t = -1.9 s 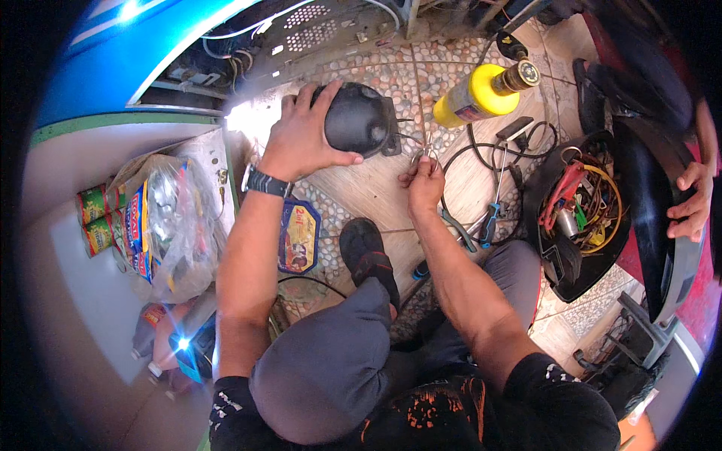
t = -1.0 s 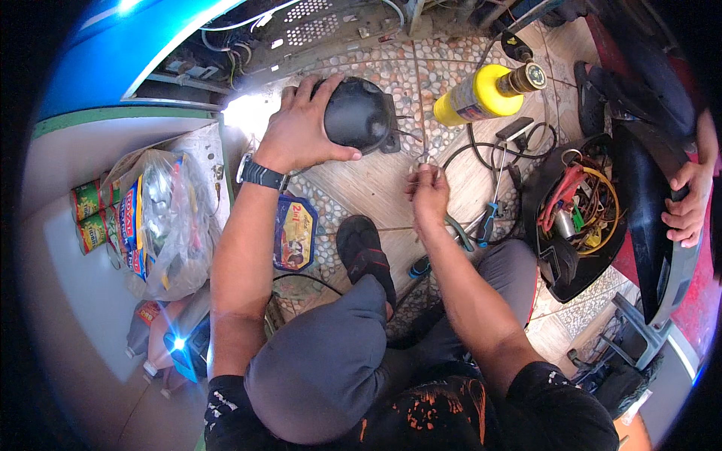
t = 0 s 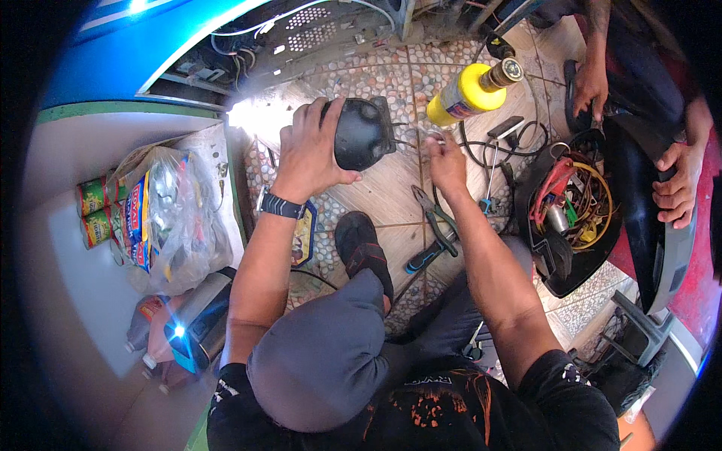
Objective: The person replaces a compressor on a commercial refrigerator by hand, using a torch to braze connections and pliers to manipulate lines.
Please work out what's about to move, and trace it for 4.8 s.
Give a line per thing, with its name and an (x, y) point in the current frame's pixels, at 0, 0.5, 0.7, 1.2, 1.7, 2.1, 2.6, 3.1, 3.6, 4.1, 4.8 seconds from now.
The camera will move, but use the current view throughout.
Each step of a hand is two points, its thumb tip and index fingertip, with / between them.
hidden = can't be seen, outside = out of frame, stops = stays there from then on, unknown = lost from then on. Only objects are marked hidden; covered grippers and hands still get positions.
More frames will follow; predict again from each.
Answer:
black refrigerator compressor: (357, 133) (353, 130) (354, 135) (356, 137) (355, 142) (357, 148) (356, 148) (355, 153) stops
coiled copper tube: (432, 134) (434, 144) (437, 142) (441, 155) (414, 140) (427, 142) (424, 142) (428, 133) (422, 138) (444, 149) (424, 130)
left hand: (349, 176)/(341, 96) (349, 172)/(336, 94) (350, 177)/(337, 101) (351, 180)/(340, 104) (353, 184)/(340, 110) (355, 190)/(344, 117) (352, 190)/(344, 117) (359, 200)/(350, 131) (361, 205)/(351, 138) stops
right hand: (430, 139)/(435, 138) (429, 142)/(432, 137) (432, 140)/(439, 137) (440, 148)/(441, 150) (418, 139)/(426, 139) (430, 138)/(436, 137) (417, 145)/(427, 137) (427, 134)/(438, 124) (425, 143)/(429, 134) (440, 153)/(447, 143) (426, 139)/(429, 126)

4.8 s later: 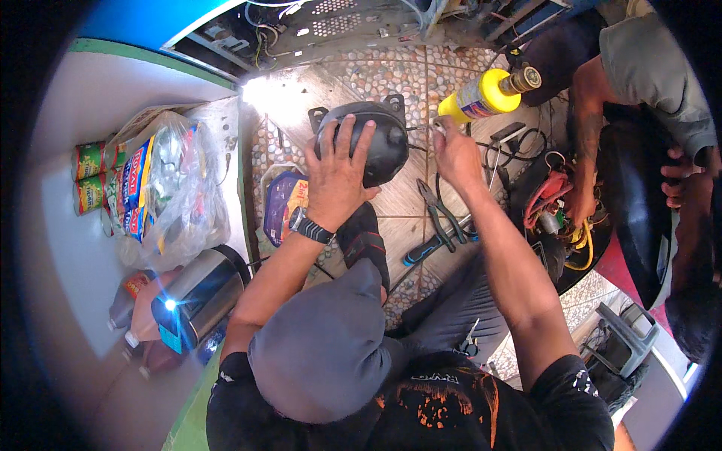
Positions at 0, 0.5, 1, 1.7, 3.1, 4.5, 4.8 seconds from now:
coiled copper tube: (437, 126) (439, 142) (441, 140) (432, 149) (447, 154) (413, 120) (421, 125)
right hand: (437, 135)/(441, 123) (437, 140)/(442, 136) (439, 141)/(444, 133) (433, 150)/(439, 146) (445, 150)/(452, 150) (424, 121)/(422, 120) (431, 129)/(433, 129)

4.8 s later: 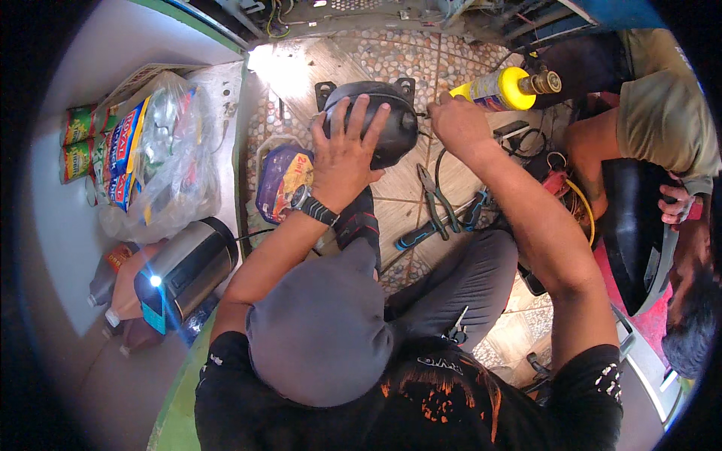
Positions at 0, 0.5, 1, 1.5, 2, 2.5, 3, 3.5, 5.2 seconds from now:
black refrigerator compressor: (373, 122) (374, 122) (384, 107) (382, 92) (374, 87) (374, 83) (373, 85) (374, 85) (384, 93)
coiled copper tube: (431, 110) (437, 117) (438, 155) (413, 123) (450, 121) (424, 84) (430, 81) (422, 63) (443, 136)
left hand: (378, 171)/(387, 106) (377, 172)/(387, 107) (374, 147)/(381, 74) (370, 126)/(379, 55) (373, 105)/(379, 41) (377, 100)/(382, 35) (376, 102)/(381, 37) (374, 107)/(383, 40) (371, 124)/(383, 54)
right hand: (440, 115)/(442, 115) (451, 130)/(453, 129) (444, 156)/(439, 151) (424, 124)/(421, 123) (452, 125)/(459, 117) (436, 81)/(433, 80) (435, 76)/(434, 76) (431, 64)/(430, 60) (446, 136)/(446, 136)

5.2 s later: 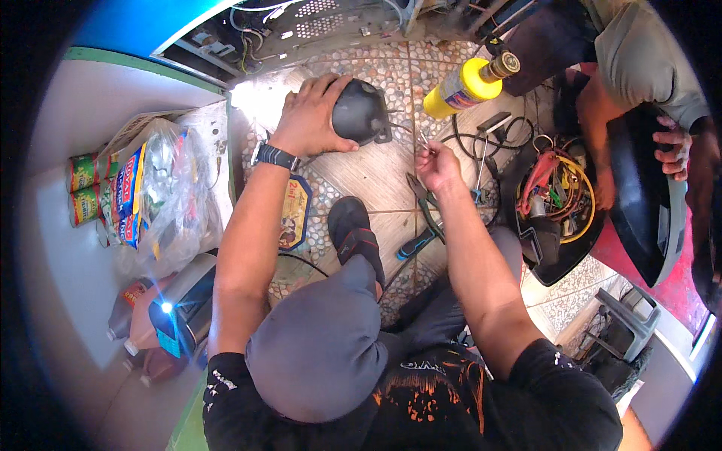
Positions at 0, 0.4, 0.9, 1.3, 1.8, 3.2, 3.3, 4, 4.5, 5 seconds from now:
black refrigerator compressor: (354, 112) (356, 118) (357, 120) (347, 113) (345, 102) (344, 96) stops
coiled copper tube: (424, 142) (396, 125) (405, 130) (407, 148) (394, 125) (402, 117) (403, 115) (408, 114) (396, 130) (394, 121)
left hand: (348, 144)/(346, 75) (349, 157)/(350, 84) (347, 158)/(350, 86) (340, 151)/(348, 83) (336, 127)/(345, 58) (330, 113)/(341, 50) (329, 112)/(341, 49) (327, 109)/(342, 49) (333, 115)/(343, 51) (333, 116)/(344, 51)
right hand: (427, 141)/(427, 141) (404, 128)/(399, 126) (408, 131)/(408, 123) (409, 152)/(414, 142) (401, 126)/(402, 117) (404, 126)/(405, 117) (404, 124)/(405, 115) (406, 121)/(411, 116) (404, 127)/(400, 126) (408, 119)/(405, 120)

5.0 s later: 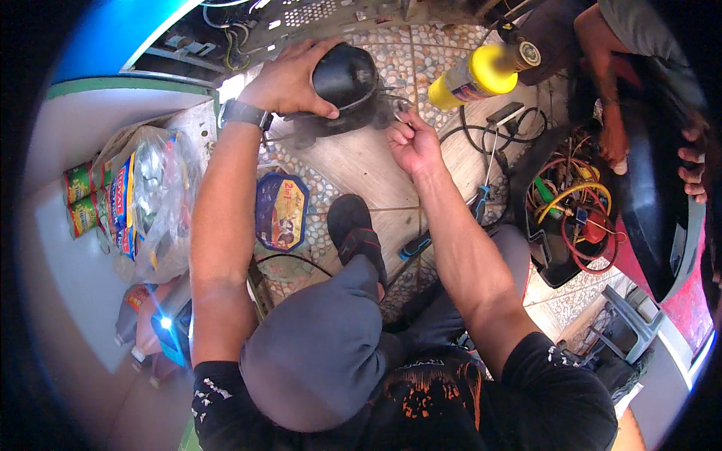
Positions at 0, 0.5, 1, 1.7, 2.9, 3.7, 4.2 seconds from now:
black refrigerator compressor: (341, 86) (343, 93) (345, 105) stops
coiled copper tube: (397, 112) (411, 132) (408, 150) (413, 149) (416, 153) (416, 117) (445, 125)
left hand: (329, 110)/(339, 38) (330, 120)/(339, 46) (338, 148)/(348, 72) stops
right hand: (413, 110)/(409, 111) (415, 132)/(413, 132) (408, 154)/(410, 147) (414, 146)/(413, 144) (420, 152)/(423, 148) (421, 121)/(429, 112) (435, 123)/(443, 112)

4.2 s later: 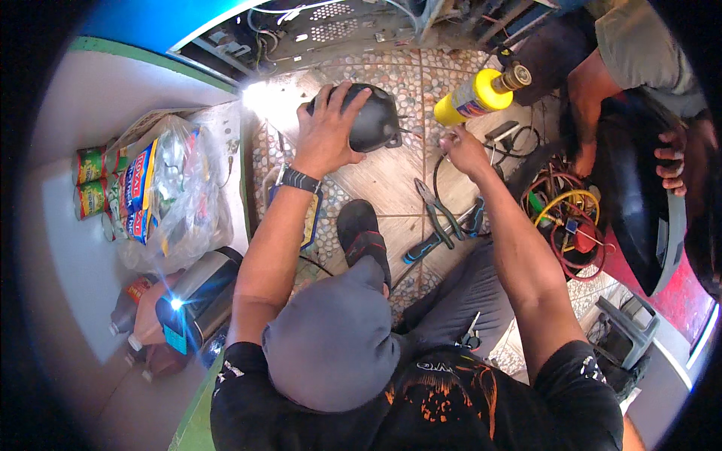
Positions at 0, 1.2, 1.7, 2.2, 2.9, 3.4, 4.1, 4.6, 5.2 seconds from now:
coiled copper tube: (448, 140) (453, 179) stops
green-handled long-nose pliers: (435, 210) (420, 185) (414, 172) (408, 170) (415, 166) (410, 163) (414, 191) (419, 214) (416, 216)
left hand: (356, 154)/(368, 90) (355, 154)/(366, 90) (356, 155)/(366, 91) (356, 155)/(365, 90) (357, 155)/(367, 90) (355, 156)/(367, 89) (353, 158)/(362, 91) (417, 156)/(415, 154) (413, 136)/(417, 136)
right hand: (438, 139)/(446, 129) (406, 199)/(406, 190) (397, 184)/(400, 177) (393, 185)/(398, 176) (399, 177)/(398, 177) (400, 175)/(409, 174) (403, 201)/(412, 190) (413, 238)/(431, 207) (413, 246)/(430, 213)

